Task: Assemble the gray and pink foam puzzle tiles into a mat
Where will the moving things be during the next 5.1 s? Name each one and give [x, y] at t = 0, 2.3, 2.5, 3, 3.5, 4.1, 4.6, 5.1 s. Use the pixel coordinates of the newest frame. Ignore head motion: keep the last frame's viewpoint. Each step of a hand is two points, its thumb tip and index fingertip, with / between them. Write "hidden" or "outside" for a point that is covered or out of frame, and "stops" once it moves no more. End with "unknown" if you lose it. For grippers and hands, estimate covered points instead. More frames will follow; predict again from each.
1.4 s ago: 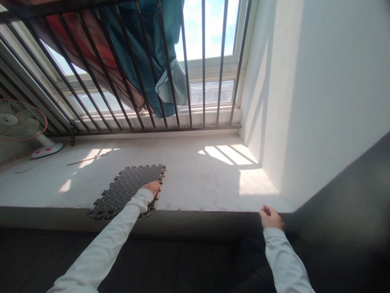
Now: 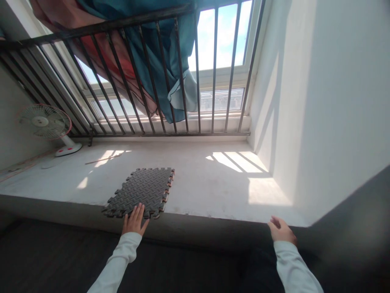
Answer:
gray foam puzzle tile: [143, 190] [143, 190] [143, 190] [143, 190] [143, 190] [143, 190] [142, 190] [167, 182]

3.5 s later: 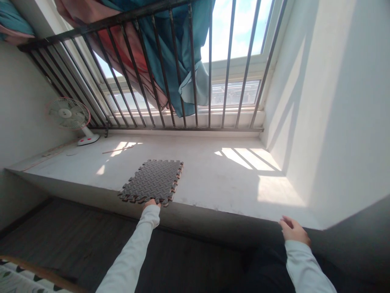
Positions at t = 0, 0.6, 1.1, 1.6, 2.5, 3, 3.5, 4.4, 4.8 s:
gray foam puzzle tile: [154, 180] [154, 180] [153, 180] [177, 174] [251, 192] [260, 189] stops
right hand: [280, 220]/[280, 217] [281, 220]/[280, 216] [281, 221]/[280, 216] [278, 218]/[277, 213] [291, 216]/[293, 216] [307, 223]/[306, 221] [298, 225]/[297, 218] [287, 225]/[283, 215] [272, 223]/[272, 212]

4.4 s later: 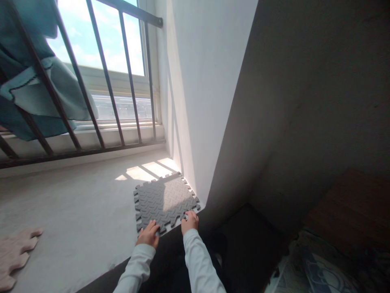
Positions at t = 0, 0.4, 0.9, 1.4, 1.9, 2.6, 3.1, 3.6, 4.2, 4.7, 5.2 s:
pink foam puzzle tile: [11, 257] [11, 257] [11, 257] outside outside [90, 238] [91, 237] [90, 238] stops
left hand: [151, 238]/[160, 226] [152, 238]/[162, 227] outside outside outside [139, 234]/[142, 226] [141, 233]/[142, 228] [140, 233]/[141, 228] [141, 228]/[143, 216] [143, 229]/[142, 216] [143, 220]/[141, 210]
right hand: [186, 221]/[184, 213] [176, 229]/[176, 216] stops

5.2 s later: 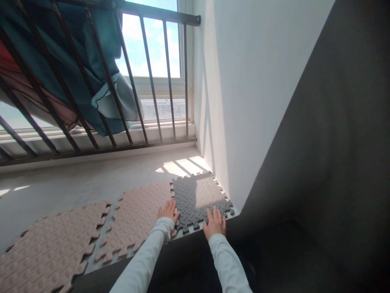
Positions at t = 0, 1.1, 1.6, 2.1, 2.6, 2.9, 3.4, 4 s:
left hand: [177, 212]/[175, 201] [179, 193]/[175, 187] [176, 186]/[176, 183] unknown

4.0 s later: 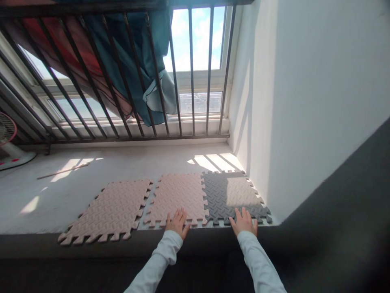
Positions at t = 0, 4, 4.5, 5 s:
pink foam puzzle tile: [113, 209] [216, 160] stops
left hand: [188, 222]/[187, 212] [241, 176]/[243, 172] [239, 177]/[236, 172] [230, 177]/[228, 173]

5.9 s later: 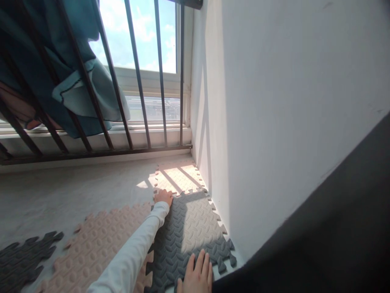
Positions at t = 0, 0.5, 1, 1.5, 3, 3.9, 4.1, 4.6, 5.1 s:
left hand: [172, 196]/[171, 195] [172, 196]/[172, 196] [174, 204]/[172, 195] [172, 204]/[169, 198] [177, 202]/[168, 196] [163, 222]/[162, 211] [159, 230]/[158, 213] [160, 211]/[160, 194] [165, 205]/[164, 198]
right hand: [174, 277]/[193, 255] [174, 278]/[194, 256] [176, 278]/[194, 256] [177, 276]/[194, 255] [176, 278]/[194, 257] [183, 276]/[194, 254] stops

